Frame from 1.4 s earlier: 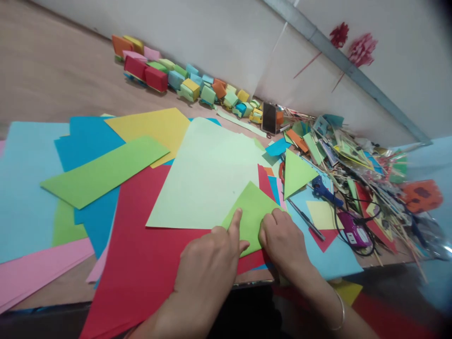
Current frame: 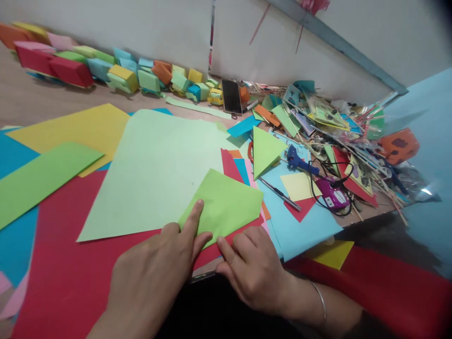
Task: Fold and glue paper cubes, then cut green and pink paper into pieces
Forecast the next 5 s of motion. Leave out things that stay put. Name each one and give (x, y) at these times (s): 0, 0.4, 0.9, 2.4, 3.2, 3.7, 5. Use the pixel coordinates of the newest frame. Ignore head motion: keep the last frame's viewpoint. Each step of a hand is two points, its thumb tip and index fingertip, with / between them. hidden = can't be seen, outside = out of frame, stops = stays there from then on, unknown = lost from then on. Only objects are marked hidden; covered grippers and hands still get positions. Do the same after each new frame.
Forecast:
lime green paper folded into a triangle: (220, 206) (221, 206) (208, 212) (210, 223) (202, 223) (207, 213) (211, 212)
left hand: (198, 230)/(198, 202) (199, 229)/(198, 203) (235, 257)/(226, 232) (136, 315)/(160, 291) (176, 246)/(179, 234) (187, 234)/(166, 210) (176, 280)/(212, 247)
right hand: (221, 261)/(220, 239) (256, 228)/(252, 218) (235, 239)/(230, 228) (239, 231)/(228, 224) (251, 226)/(245, 227) (248, 219)/(254, 226) (259, 237)/(248, 233)

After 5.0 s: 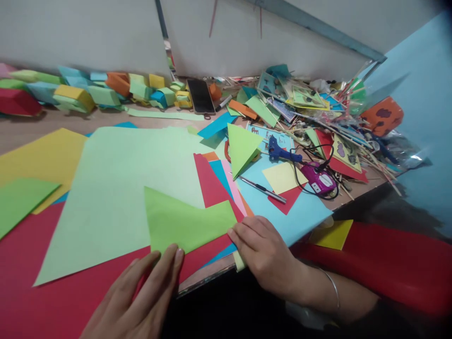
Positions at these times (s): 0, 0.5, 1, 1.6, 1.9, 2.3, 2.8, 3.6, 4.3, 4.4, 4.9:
lime green paper folded into a triangle: (184, 224) (180, 227) (186, 215) (136, 221) (139, 218) (139, 220) (144, 222) stops
thin metal knife: (263, 190) (263, 190) (259, 188) (245, 207) (236, 211) (230, 213) (230, 215) (225, 223) (224, 230) (223, 230) (218, 233)
right hand: (237, 241)/(228, 238) (237, 240)/(227, 237) (272, 191)/(265, 187) (268, 205)/(253, 204) (252, 207)/(242, 207) (246, 211)/(235, 208) (246, 216)/(233, 211) (240, 229)/(226, 220) (241, 237)/(227, 226) (241, 237)/(226, 227) (233, 241)/(219, 230)

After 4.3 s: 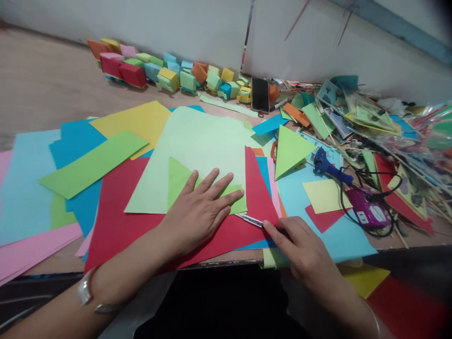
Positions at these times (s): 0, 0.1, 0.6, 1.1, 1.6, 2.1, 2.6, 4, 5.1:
thin metal knife: (261, 224) (260, 224) (255, 226) (248, 226) (243, 229) (220, 234) (213, 234) (270, 200) (287, 207)
right hand: (277, 238)/(264, 222) (277, 237)/(264, 223) (269, 238)/(257, 223) (265, 235)/(251, 220) (262, 238)/(249, 223) (243, 241)/(230, 226) (244, 239)/(229, 225) (293, 210)/(278, 198) (276, 147)/(279, 137)

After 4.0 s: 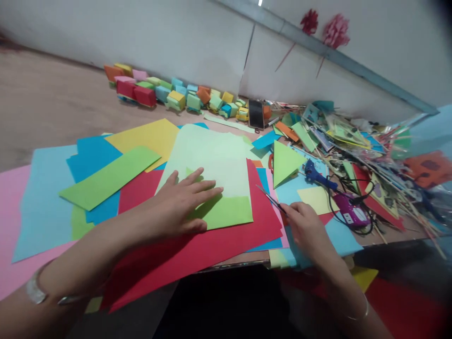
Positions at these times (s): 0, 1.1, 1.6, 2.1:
lime green paper folded into a triangle: (208, 205) hidden hidden (221, 222)
small lime green paper strip: hidden (262, 140) (264, 152) (264, 152)
thin metal knife: (276, 203) (295, 204) stops
right hand: (292, 213)/(279, 203) (276, 160)/(277, 151) unknown

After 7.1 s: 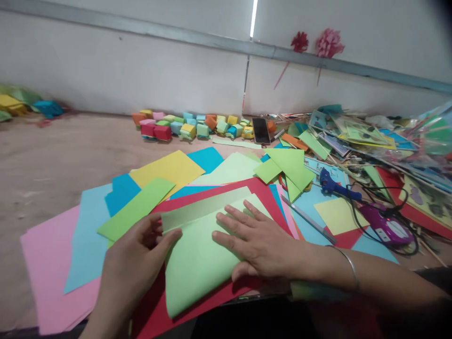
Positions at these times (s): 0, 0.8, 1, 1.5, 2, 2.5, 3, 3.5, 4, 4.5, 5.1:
pale green paper sheet: (210, 250) (210, 243) (209, 242) (208, 241) (205, 240) (206, 240) (212, 231) (213, 227) (215, 231) (215, 229) (218, 233)
left hand: (178, 227)/(168, 226) (172, 226)/(167, 212) (170, 225)/(166, 211) (167, 223)/(164, 209) (165, 223)/(165, 211) (177, 228)/(178, 213) (217, 251)/(209, 218) (215, 250)/(208, 221) (213, 252)/(207, 221) (214, 251)/(206, 221) (254, 268)/(246, 234)
right hand: (228, 286)/(214, 238) (226, 287)/(215, 238) (226, 284)/(215, 237) (224, 282)/(213, 235) (221, 278)/(212, 232) (222, 276)/(211, 231) (224, 278)/(211, 228) (222, 306)/(212, 236) (262, 282)/(250, 228) outside/(221, 263) (267, 294)/(259, 241)

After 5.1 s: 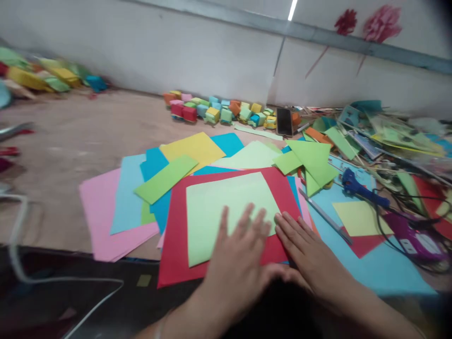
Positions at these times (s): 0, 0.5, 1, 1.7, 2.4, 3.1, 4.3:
pale green paper sheet: (230, 212) (227, 211) (227, 214) (234, 220) (245, 228) (249, 215) (245, 220)
left hand: (262, 248)/(256, 217) (233, 306)/(223, 250) (193, 266)/(195, 245) (216, 262)/(227, 252) (199, 253)/(219, 240) (207, 241)/(213, 242) (200, 242)/(209, 223)
right hand: (271, 274)/(269, 225) (276, 259)/(270, 227) (275, 257)/(270, 225) (287, 234)/(264, 226) (279, 248)/(263, 242) (271, 227)/(279, 242) (269, 240)/(261, 235)

